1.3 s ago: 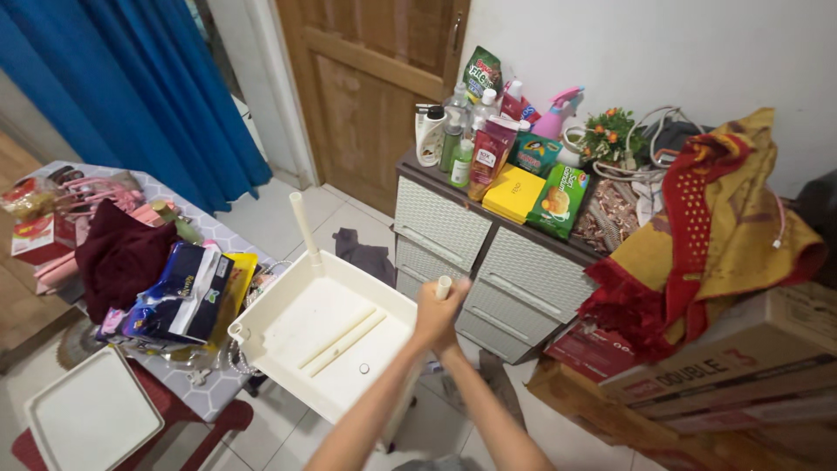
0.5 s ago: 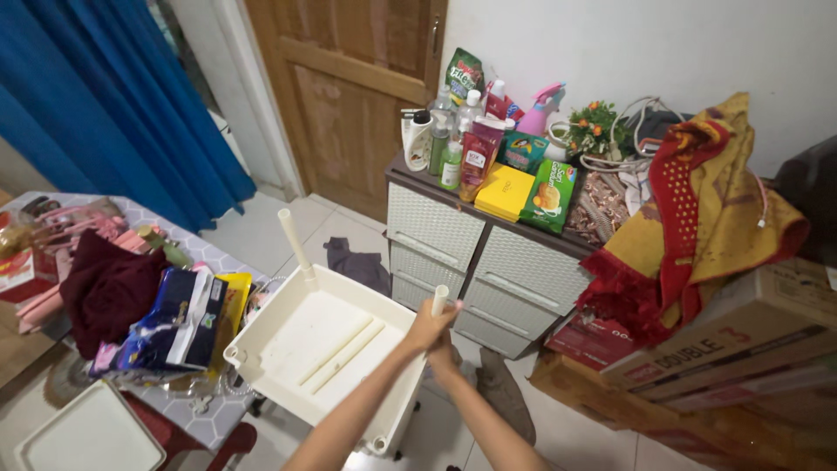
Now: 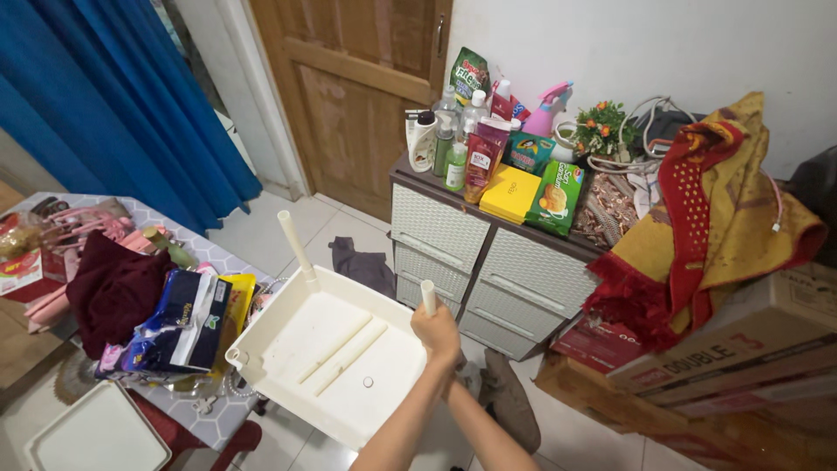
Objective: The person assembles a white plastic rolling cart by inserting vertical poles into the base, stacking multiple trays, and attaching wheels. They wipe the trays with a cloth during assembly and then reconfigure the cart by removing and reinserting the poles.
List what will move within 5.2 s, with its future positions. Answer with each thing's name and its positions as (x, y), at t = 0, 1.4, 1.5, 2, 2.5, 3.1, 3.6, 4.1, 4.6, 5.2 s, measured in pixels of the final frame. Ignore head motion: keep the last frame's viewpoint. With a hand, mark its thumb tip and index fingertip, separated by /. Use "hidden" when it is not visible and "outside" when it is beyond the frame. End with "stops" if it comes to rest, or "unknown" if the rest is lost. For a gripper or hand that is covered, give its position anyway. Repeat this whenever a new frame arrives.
white plastic pole: (430, 306) (348, 353) stops
white plastic pole: (296, 245) (296, 245) (296, 245) (286, 236) (281, 225) (288, 236) (286, 232) (273, 236) (267, 226) (283, 236)
left hand: (434, 296)/(440, 310) (329, 323)/(299, 303) (315, 302)/(277, 280) (309, 212)/(303, 233) (284, 200)/(298, 216) (307, 223)/(306, 246) (295, 220)/(302, 231) (302, 215)/(287, 236) (263, 200)/(282, 214) (304, 226)/(302, 246)
right hand: (424, 324)/(427, 316) (407, 327)/(417, 300) (385, 314)/(394, 286) (312, 277)/(310, 252) (315, 272)/(327, 269) (313, 276)/(313, 259) (318, 279)/(323, 272) (313, 282)/(315, 266) (311, 278)/(316, 271) (314, 280)/(322, 273)

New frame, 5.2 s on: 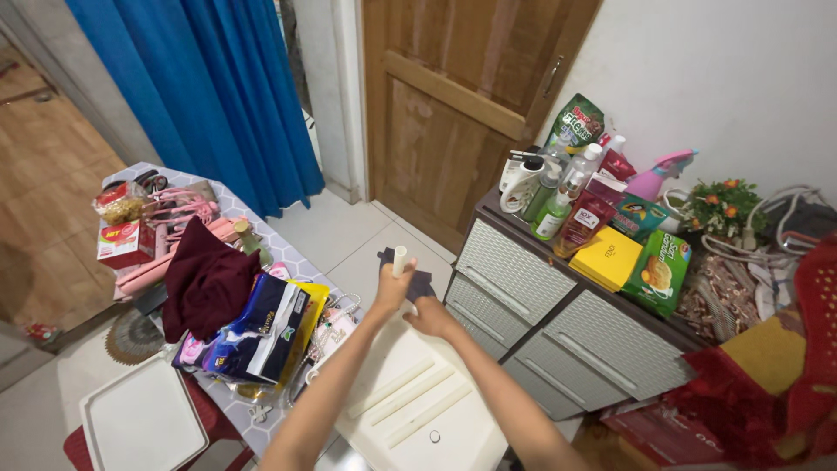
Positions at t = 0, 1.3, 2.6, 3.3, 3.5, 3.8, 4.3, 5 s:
white plastic pole: (398, 273) (396, 273) (398, 273) (392, 272) (399, 271) (408, 264) (397, 358) hidden
bunch of white plastic poles: (403, 390) (403, 390) (403, 390) (403, 390) (403, 390) (403, 390) (403, 390) (423, 391)
left hand: (415, 263)/(408, 284) (393, 234)/(405, 255) (418, 270)/(412, 279) (402, 253)/(405, 274) (398, 251)/(407, 268) (422, 273)/(410, 276) (393, 368)/(388, 351) (428, 404)/(410, 370)

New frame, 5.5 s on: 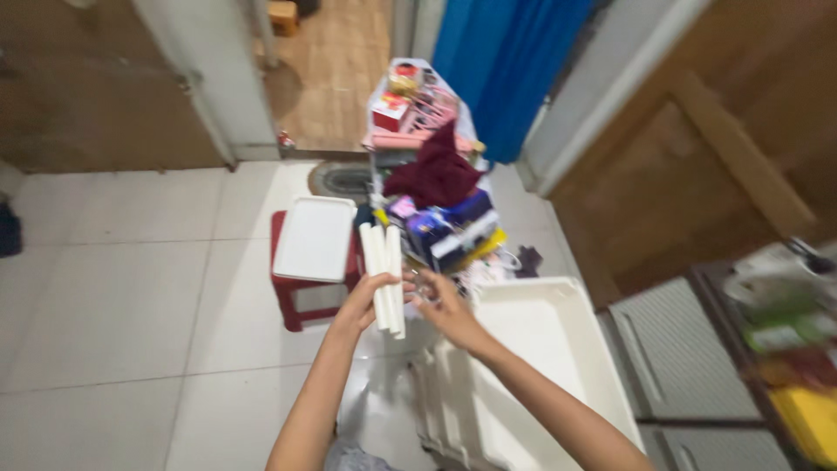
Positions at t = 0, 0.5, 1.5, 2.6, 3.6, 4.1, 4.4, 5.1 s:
white plastic rolling cart: (536, 379) (536, 379) (536, 379) (536, 379) (501, 375) (521, 393) (531, 386) (500, 397)
bunch of white plastic poles: (385, 277) (304, 237) (312, 239) (305, 249) stops
maroon cloth: (434, 173) (434, 173) (434, 173) (417, 154) (546, 377) (537, 359) (483, 366) (495, 384)
left hand: (396, 279)/(406, 269) (317, 250)/(326, 245) (306, 246)/(301, 229) (406, 180)/(388, 131) (500, 391)/(502, 387) (486, 275)/(485, 270) (482, 277)/(481, 272) (487, 292)/(483, 282)
right hand: (419, 303)/(424, 273) (319, 241)/(318, 243) (315, 240)/(329, 230) (429, 166)/(431, 132) (533, 391)/(542, 358) (511, 341)/(531, 310) (484, 351)/(481, 331) (499, 355)/(501, 340)

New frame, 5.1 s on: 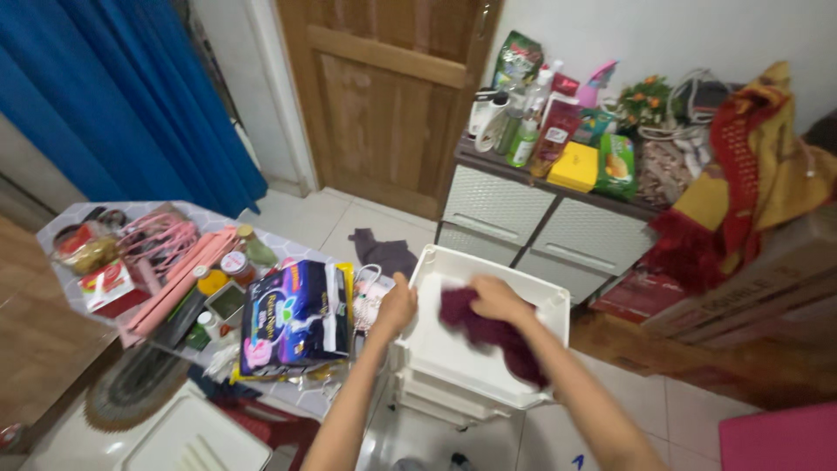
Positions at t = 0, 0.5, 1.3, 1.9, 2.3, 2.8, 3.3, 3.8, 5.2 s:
white plastic rolling cart: (481, 334) (482, 326) (479, 327) (481, 323) (491, 318) (499, 327) (500, 331) (504, 337) (502, 304)
maroon cloth: (490, 330) (523, 330) (514, 323) (522, 369) (443, 367) (454, 284) (545, 364) (495, 320) (423, 267)
left hand: (414, 287)/(403, 284) (414, 287)/(399, 282) (416, 290)/(401, 285) (417, 289)/(400, 283) (424, 282)/(404, 278) (423, 296)/(406, 277) (427, 302)/(414, 288) (437, 295)/(427, 284) (298, 292)/(300, 292)
right hand: (475, 311)/(462, 302) (504, 320)/(523, 312) (479, 314)/(505, 284) (498, 352)/(509, 335) (445, 345)/(445, 339) (450, 261)/(454, 248) (547, 350)/(554, 348) (477, 317)/(475, 309) (421, 270)/(426, 249)

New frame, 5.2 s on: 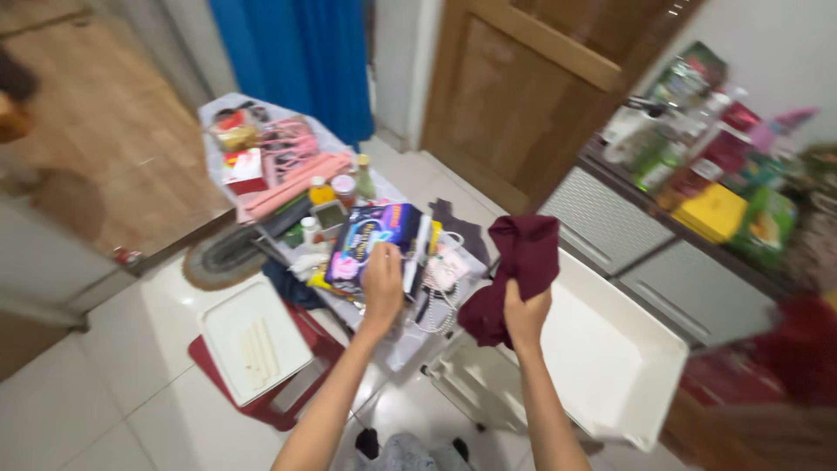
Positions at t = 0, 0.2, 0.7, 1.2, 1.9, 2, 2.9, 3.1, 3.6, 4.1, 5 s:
white plastic rolling cart: (582, 353) (582, 353) (582, 353) (582, 353) (582, 353) (582, 353) (584, 368) (583, 367) (586, 358) (583, 353) (581, 380)
maroon cloth: (514, 277) (507, 257) (479, 260) (378, 215) (352, 220) (347, 222) (334, 237) stops
left hand: (397, 252)/(397, 253) (345, 237)/(344, 233) (357, 218)/(353, 213) (365, 215)/(357, 201) (348, 224)/(326, 204) (343, 225)/(319, 205) (500, 337)/(503, 328) (498, 338)/(503, 338) (494, 343)/(496, 346) (475, 318)/(491, 322) (489, 307)/(496, 319)
right hand: (514, 281)/(527, 263) (503, 263)/(517, 246) (487, 252)/(499, 235) (397, 205)/(420, 195) (537, 310)/(545, 300) (524, 321)/(531, 311) (502, 341)/(508, 339) (501, 344)/(505, 343) (500, 343)/(506, 342) (487, 319)/(494, 313) (493, 312)/(503, 309)

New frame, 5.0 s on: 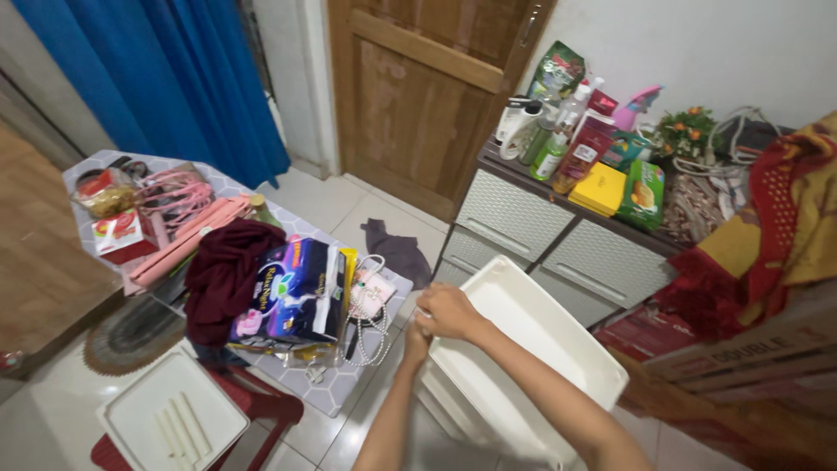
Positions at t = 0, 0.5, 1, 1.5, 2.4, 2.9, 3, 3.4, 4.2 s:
white plastic rolling cart: (517, 366) (496, 332) (507, 349) (514, 363) outside (519, 408) (516, 387) (527, 384) (505, 353)
left hand: (424, 315)/(433, 326) (407, 304)/(415, 314) (415, 307)/(422, 300) (413, 314)/(407, 290) (554, 340)/(543, 340) (476, 309)/(459, 293) (460, 306)/(437, 281) (447, 320)/(438, 302) (431, 322)/(439, 326)
right hand: (421, 321)/(431, 316) (611, 363)/(617, 348) (519, 416)/(524, 399) (572, 384)/(571, 393) (541, 391)/(543, 388) (581, 419)/(572, 410) (632, 429)/(607, 412) (630, 409)/(607, 387) (434, 330)/(442, 317)

